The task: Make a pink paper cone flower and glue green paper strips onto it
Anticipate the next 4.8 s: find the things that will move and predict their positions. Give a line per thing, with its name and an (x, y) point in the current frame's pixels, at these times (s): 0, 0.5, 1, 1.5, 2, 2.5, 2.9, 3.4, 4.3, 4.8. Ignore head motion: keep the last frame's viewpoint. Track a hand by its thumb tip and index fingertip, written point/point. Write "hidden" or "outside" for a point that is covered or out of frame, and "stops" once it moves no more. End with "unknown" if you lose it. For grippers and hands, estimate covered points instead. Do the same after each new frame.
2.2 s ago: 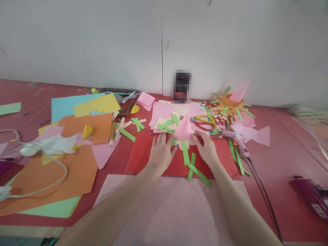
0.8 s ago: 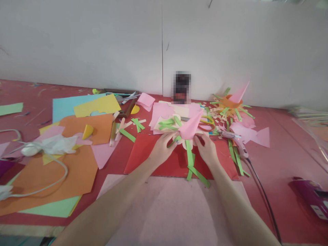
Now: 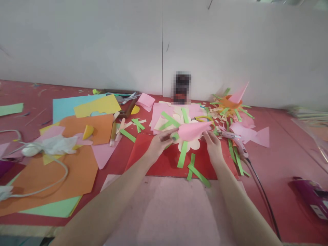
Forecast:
pink paper cone flower: (190, 132) (195, 133) (195, 133) (198, 131) (206, 127) (215, 127) (216, 129) (195, 132) (184, 132) (183, 131)
left hand: (174, 139)/(177, 130) (166, 128)/(173, 125) (178, 140)/(180, 137) (172, 133)/(173, 136) (149, 127)/(151, 130) (139, 125)/(140, 127) (164, 128)/(168, 130) (177, 139)/(178, 139) (169, 135)/(170, 136) (168, 138)/(170, 140)
right hand: (205, 132)/(201, 133) (205, 135)/(204, 136) (205, 135)/(205, 137) (207, 134)/(208, 138) (211, 133)/(212, 136) (212, 133)/(213, 134) (209, 134)/(210, 136) (203, 135)/(203, 139) (198, 136)/(197, 129) (195, 139)/(196, 131)

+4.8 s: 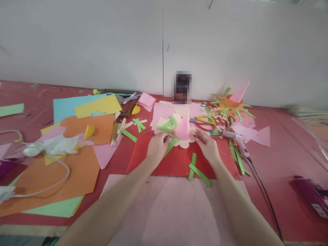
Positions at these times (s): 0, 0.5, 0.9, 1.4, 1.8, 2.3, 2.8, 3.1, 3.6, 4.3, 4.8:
pink hot glue gun: (239, 142) (239, 142) (236, 138) (238, 139) (239, 136) (233, 129) (211, 136) (207, 136) (205, 137) (205, 137) (213, 135)
green paper strip: hidden hidden hidden hidden hidden (222, 151) (219, 159) stops
left hand: (169, 138)/(171, 140) (178, 145)/(177, 141) (175, 146)/(179, 143) (173, 145)/(178, 142) (170, 144)/(178, 142) (171, 143)/(178, 142) (176, 145)/(182, 144) stops
right hand: (196, 139)/(197, 130) (200, 138)/(198, 136) (233, 138)/(232, 135) (235, 141)/(241, 143) (238, 139)/(242, 140) (231, 135)/(236, 134) (209, 144)/(215, 138) (208, 145)/(210, 139) (207, 145)/(208, 140) (207, 144)/(209, 139) (213, 145)/(217, 140)

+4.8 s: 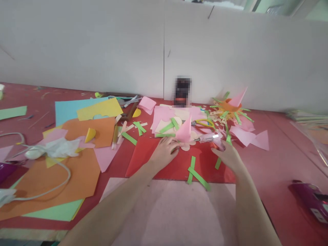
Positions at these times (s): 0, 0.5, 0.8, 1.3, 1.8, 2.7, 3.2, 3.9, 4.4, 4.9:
pink hot glue gun: (213, 138) (227, 142) (227, 140) (231, 144) stops
green paper strip: (199, 178) (199, 178) (199, 178) (199, 178) (201, 159) (193, 151) (191, 152) (186, 155) stops
green paper strip: (219, 161) (219, 155) (220, 153) stops
left hand: (177, 148)/(181, 148) (175, 147)/(179, 147) (175, 147)/(180, 147) (191, 172)/(190, 169) (189, 159)/(186, 159) (187, 155)/(186, 154) (188, 159)/(188, 159) (182, 154)/(182, 152) (182, 153)/(182, 149) (181, 152)/(183, 145)
right hand: (213, 148)/(217, 143) (225, 146)/(233, 146) (226, 139)/(226, 140) (202, 143)/(203, 146) (207, 139)/(205, 142) (200, 143)/(199, 146) (197, 143)/(196, 144) (189, 145)/(186, 145) stops

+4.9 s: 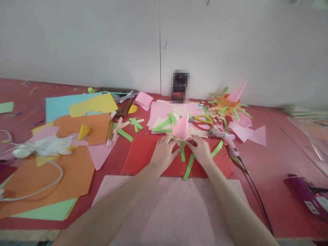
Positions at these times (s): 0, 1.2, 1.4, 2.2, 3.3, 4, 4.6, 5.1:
left hand: (178, 149)/(180, 142) (176, 148)/(178, 142) (177, 149)/(179, 143) (177, 149)/(180, 142) (182, 153)/(182, 144) (183, 155)/(181, 144) (182, 152)/(182, 145) (182, 152)/(184, 145)
right hand: (186, 141)/(186, 143) (188, 140)/(186, 141) (189, 140)/(186, 141) (188, 140)/(186, 142) (185, 141)/(183, 144) (185, 141)/(182, 143) (185, 141)/(183, 144) (194, 137)/(189, 138)

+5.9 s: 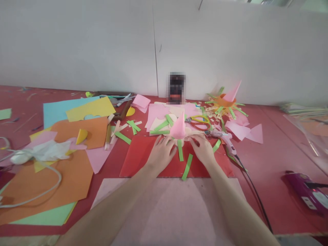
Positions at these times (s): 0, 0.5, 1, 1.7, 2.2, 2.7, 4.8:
pink hot glue gun: (225, 139) (225, 139) (225, 139) (225, 139) (225, 139) (225, 139) (231, 131)
green paper strip: (180, 151) (180, 151) (180, 145) (162, 136) (163, 137) (161, 129) (160, 131)
left hand: (175, 146)/(177, 146) (177, 149)/(181, 146) (182, 153)/(185, 148) (181, 151)/(182, 141) (177, 148)/(182, 145) (168, 142)/(174, 142) (167, 146)/(175, 144)
right hand: (191, 139)/(188, 138) (192, 136)/(187, 135) (194, 137)/(188, 135) (193, 138)/(188, 137) (196, 134)/(191, 134) (191, 138)/(186, 140) (234, 137)/(234, 138)

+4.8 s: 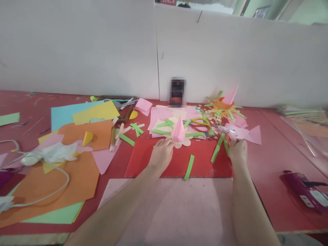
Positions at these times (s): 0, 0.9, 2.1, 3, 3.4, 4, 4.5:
pink hot glue gun: (231, 133) (206, 137) (201, 139) stops
right hand: (234, 138)/(233, 140) (201, 145)/(208, 139) (202, 148)/(205, 140) (204, 147)/(203, 139) (203, 147)/(204, 139) (203, 146)/(205, 139) (210, 147)/(206, 139)

